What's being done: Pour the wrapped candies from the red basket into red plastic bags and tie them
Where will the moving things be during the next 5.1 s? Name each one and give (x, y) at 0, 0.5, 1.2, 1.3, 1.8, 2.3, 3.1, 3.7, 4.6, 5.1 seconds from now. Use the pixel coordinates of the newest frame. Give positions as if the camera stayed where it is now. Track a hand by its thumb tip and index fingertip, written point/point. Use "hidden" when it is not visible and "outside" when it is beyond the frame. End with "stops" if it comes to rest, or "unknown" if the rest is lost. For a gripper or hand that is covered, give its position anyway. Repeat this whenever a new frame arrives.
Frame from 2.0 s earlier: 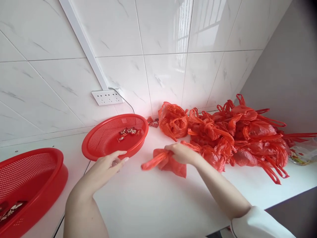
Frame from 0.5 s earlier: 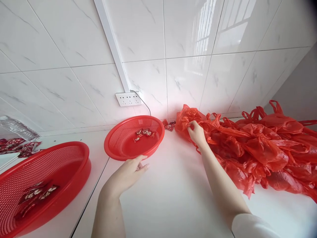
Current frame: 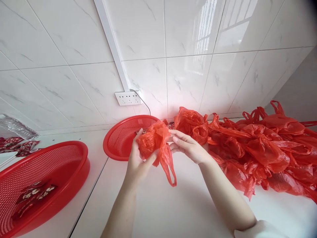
red plastic bag: (156, 141) (131, 147) (160, 154) (163, 154) (166, 177) (157, 174) (165, 180) (162, 177) (163, 189) (165, 187)
left hand: (159, 148)/(146, 130) (126, 137)/(127, 132) (136, 144)/(136, 137) (136, 145)/(131, 137) (192, 209)/(194, 211) (167, 206)/(164, 187) (147, 183)/(152, 183) (152, 183)/(155, 185) (159, 184)/(160, 184) (142, 195)/(160, 181)
right hand: (174, 137)/(164, 132) (180, 132)/(178, 127) (185, 133)/(181, 129) (184, 138)/(181, 133) unknown

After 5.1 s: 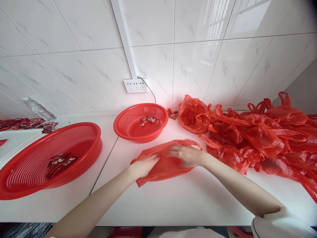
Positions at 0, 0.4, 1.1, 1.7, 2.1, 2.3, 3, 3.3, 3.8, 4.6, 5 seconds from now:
red plastic bag: (166, 163) (166, 160) (164, 158) (171, 158) stops
small round red basket: (141, 122) (141, 122) (142, 121) (151, 114) (158, 113) (151, 112) (160, 113) (165, 113) (147, 113) (156, 113) (152, 112)
dark red wrapped candy: hidden hidden hidden (162, 136) (166, 138) (167, 144) (168, 152) stops
dark red wrapped candy: hidden hidden hidden (155, 131) (159, 131) (153, 130) (159, 131) (162, 138) (170, 140) (171, 156) (171, 156)
red and white wrapped candy: hidden hidden hidden (164, 130) (163, 130) (162, 130) (162, 131) (162, 132) (162, 133) (165, 139) (167, 143)
bright red wrapped candy: hidden hidden hidden (170, 130) (169, 130) (168, 130) (174, 131) (179, 135) (167, 130) (168, 131) (169, 131)
dark red wrapped candy: hidden hidden hidden (166, 124) (171, 125) (164, 124) (170, 126) (174, 130) (161, 127) (166, 130) (164, 129)
left hand: (146, 167)/(161, 159) (149, 165)/(161, 159) (142, 141)/(143, 139) (151, 146)/(151, 142) (155, 147)/(156, 141) (152, 145)/(152, 141) (157, 148)/(158, 142) (158, 149)/(158, 144) (150, 145)/(151, 141) (153, 147)/(154, 142) (151, 146)/(152, 145)
right hand: (180, 162)/(168, 158) (177, 147)/(175, 143) (168, 159)/(161, 150) (174, 141)/(171, 139) (166, 141)/(162, 135) (170, 146)/(163, 145) (164, 141)/(160, 135) (163, 142)/(158, 139) (171, 148)/(169, 149) (165, 141)/(160, 138) (168, 142)/(170, 144)

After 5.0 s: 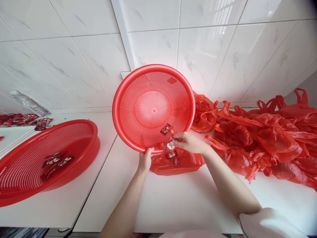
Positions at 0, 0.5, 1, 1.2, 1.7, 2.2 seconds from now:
red and white wrapped candy: (170, 145) (174, 158) stops
bright red wrapped candy: (172, 131) (175, 132) (173, 131) (176, 134) (175, 140) hidden
dark red wrapped candy: (166, 128) (169, 130) (167, 129) (170, 130) (168, 131) (174, 144)
right hand: (171, 144)/(174, 146) (168, 152)/(160, 148) (175, 144)/(174, 146) (173, 140)/(171, 134) (170, 143)/(168, 145) (176, 147)/(171, 148)

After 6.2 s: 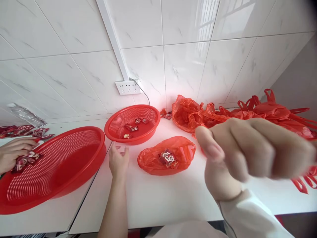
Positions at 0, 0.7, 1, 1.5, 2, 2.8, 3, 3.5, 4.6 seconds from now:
red plastic bag: (167, 157) (160, 150) (153, 150) (159, 158) (157, 152) (158, 147) (157, 152) (161, 144) (187, 131)
left hand: (128, 147)/(117, 142) (127, 144)/(128, 143) (115, 124)/(118, 120) (172, 144)/(175, 146) (152, 126)/(162, 126) (158, 133)/(165, 130) (154, 131)/(163, 129) (150, 129)/(161, 128) unknown
right hand: (229, 153)/(218, 161) (197, 122)/(199, 127) (201, 108)/(199, 109) (165, 139)/(158, 141) (170, 126)/(168, 121) (163, 125)/(157, 123) (162, 126)/(158, 127) (170, 118)/(170, 125) (195, 122)/(194, 123)

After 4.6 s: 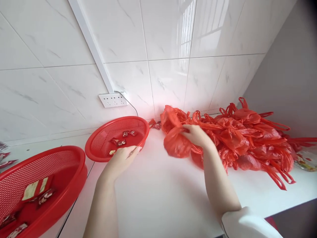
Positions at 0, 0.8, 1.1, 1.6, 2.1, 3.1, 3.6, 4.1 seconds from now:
red plastic bag: (177, 142) (243, 117) stops
red plastic bag: hidden hidden hidden (171, 123) (165, 122) (151, 137) (139, 150) (157, 178)
bundle of empty red plastic bags: (174, 119) (174, 119) (174, 119) (169, 124) (163, 126) (168, 132) (164, 133) (164, 133)
right hand: (184, 133)/(183, 134) (212, 115)/(208, 112) (177, 130)/(177, 129) (179, 128)/(180, 131) (183, 123)/(182, 125) (180, 132)/(179, 126) (156, 152)/(157, 147) (165, 160)/(169, 163)

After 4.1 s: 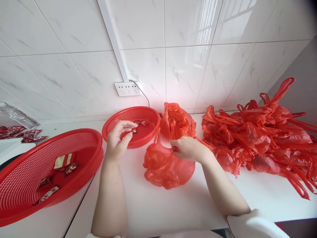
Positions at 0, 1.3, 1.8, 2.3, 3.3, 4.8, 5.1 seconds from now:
small round red basket: (131, 127) (131, 127) (131, 127) (131, 127) (143, 119) (143, 113) (149, 114)
red plastic bag: (167, 165) (162, 173) (160, 169) (159, 168) stops
dark red wrapped candy: hidden hidden hidden hidden (143, 123) (166, 171) (166, 171)
red and white wrapped candy: hidden hidden hidden hidden (158, 113) (160, 150) (160, 160)
dark red wrapped candy: hidden hidden hidden hidden (150, 107) (161, 135) (159, 137)
red and gold wrapped candy: hidden hidden hidden hidden (135, 110) (154, 134) (154, 137)
red and gold wrapped candy: (125, 138) (125, 138) (125, 138) (125, 138) (133, 131) (148, 138) (151, 141)
left hand: (133, 134)/(137, 127) (156, 177)/(157, 180) (144, 179)/(150, 160) (149, 172)/(149, 160) (140, 151)/(142, 149) (141, 152)/(142, 146) (144, 152)/(147, 148)
right hand: (175, 150)/(180, 153) (170, 160)/(168, 163) (175, 164)/(172, 161) (175, 177)/(160, 155) (168, 133)/(164, 130) (161, 153)/(152, 152) (158, 148)/(155, 138)

